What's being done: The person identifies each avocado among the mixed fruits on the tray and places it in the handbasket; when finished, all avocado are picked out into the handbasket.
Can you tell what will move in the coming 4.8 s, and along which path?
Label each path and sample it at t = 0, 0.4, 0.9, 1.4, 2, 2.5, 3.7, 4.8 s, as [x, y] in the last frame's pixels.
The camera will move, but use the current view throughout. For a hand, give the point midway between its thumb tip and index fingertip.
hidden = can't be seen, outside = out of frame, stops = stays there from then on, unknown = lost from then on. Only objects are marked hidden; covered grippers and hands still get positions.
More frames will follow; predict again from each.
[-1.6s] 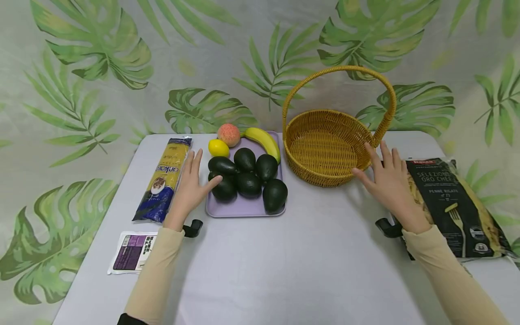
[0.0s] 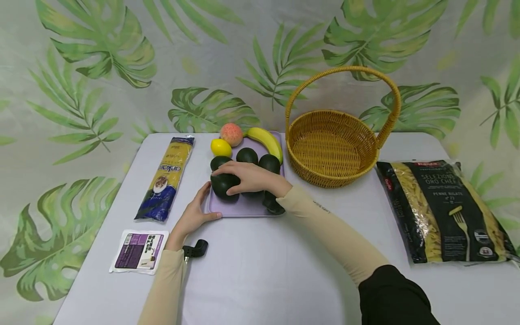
dark green avocado: [225, 186] [223, 187] [225, 182] [249, 167] [309, 135] [327, 128] [316, 137] [319, 139]
right hand: [224, 183] [220, 187] [222, 183] [253, 162] [316, 128] [331, 120] [320, 127] [314, 159]

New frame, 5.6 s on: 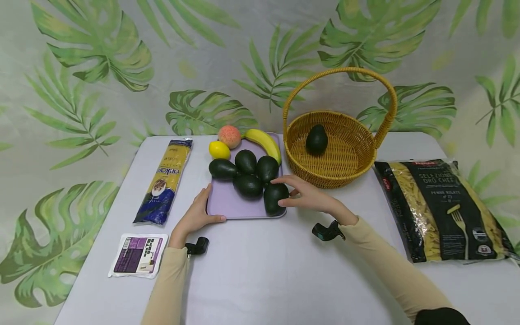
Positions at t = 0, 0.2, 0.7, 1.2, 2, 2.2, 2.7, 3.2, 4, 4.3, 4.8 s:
dark green avocado: [275, 198] [275, 199] [277, 199] [297, 173] [342, 127] [340, 126] [338, 129] [335, 136] stops
right hand: [278, 192] [272, 194] [272, 196] [301, 168] [342, 121] [341, 118] [336, 123] [335, 132] [328, 126] [305, 143] [268, 175]

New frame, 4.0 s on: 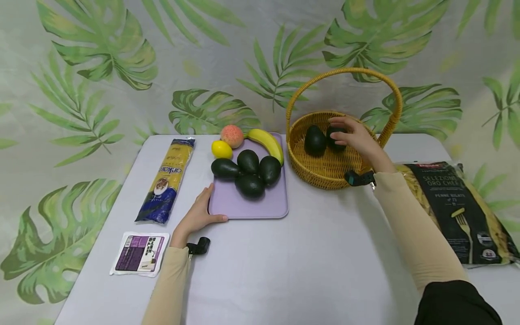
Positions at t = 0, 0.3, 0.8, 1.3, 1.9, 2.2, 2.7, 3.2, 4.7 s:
dark green avocado: [249, 186] [249, 186] [249, 186] [249, 186] [247, 187] [248, 187] [266, 177] [307, 150] [303, 151]
right hand: [331, 127] [308, 143] [270, 175] [251, 182] [244, 193] [246, 192] [268, 174] [310, 146] [304, 149]

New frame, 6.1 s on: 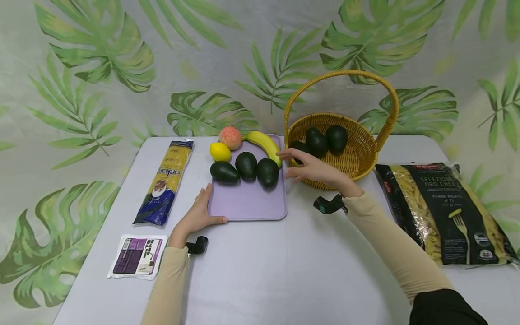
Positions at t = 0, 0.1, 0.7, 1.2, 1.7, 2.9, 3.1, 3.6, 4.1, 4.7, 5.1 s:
dark green avocado: [267, 172] [267, 172] [268, 173] [267, 173] [275, 173] [321, 161] [319, 165] [322, 169] stops
right hand: [284, 163] [279, 165] [265, 167] [264, 171] [273, 169] [321, 160] [319, 165] [323, 161] [313, 151] [266, 163] [253, 160]

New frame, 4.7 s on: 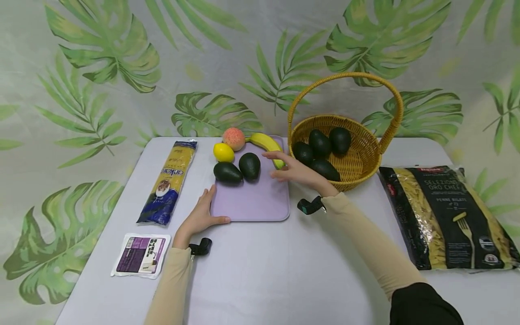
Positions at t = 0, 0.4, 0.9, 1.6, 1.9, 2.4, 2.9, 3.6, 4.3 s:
dark green avocado: [249, 167] [249, 167] [249, 167] [272, 159] [310, 155] [358, 156] [360, 153] [354, 153] [356, 165]
right hand: [269, 163] [256, 161] [248, 162] [274, 153] [314, 150] [361, 150] [360, 145] [352, 151] [343, 146]

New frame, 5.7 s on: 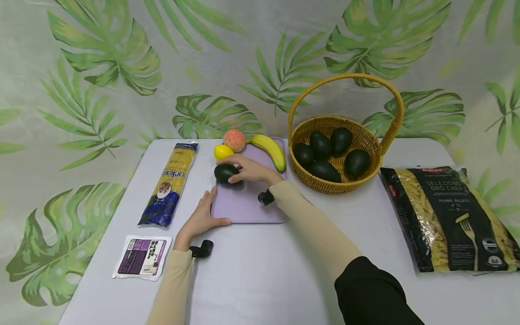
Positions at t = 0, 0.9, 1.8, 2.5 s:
dark green avocado: [228, 174] [255, 171] [357, 153] [342, 155]
right hand: [227, 172] [254, 167] [361, 146] [341, 153]

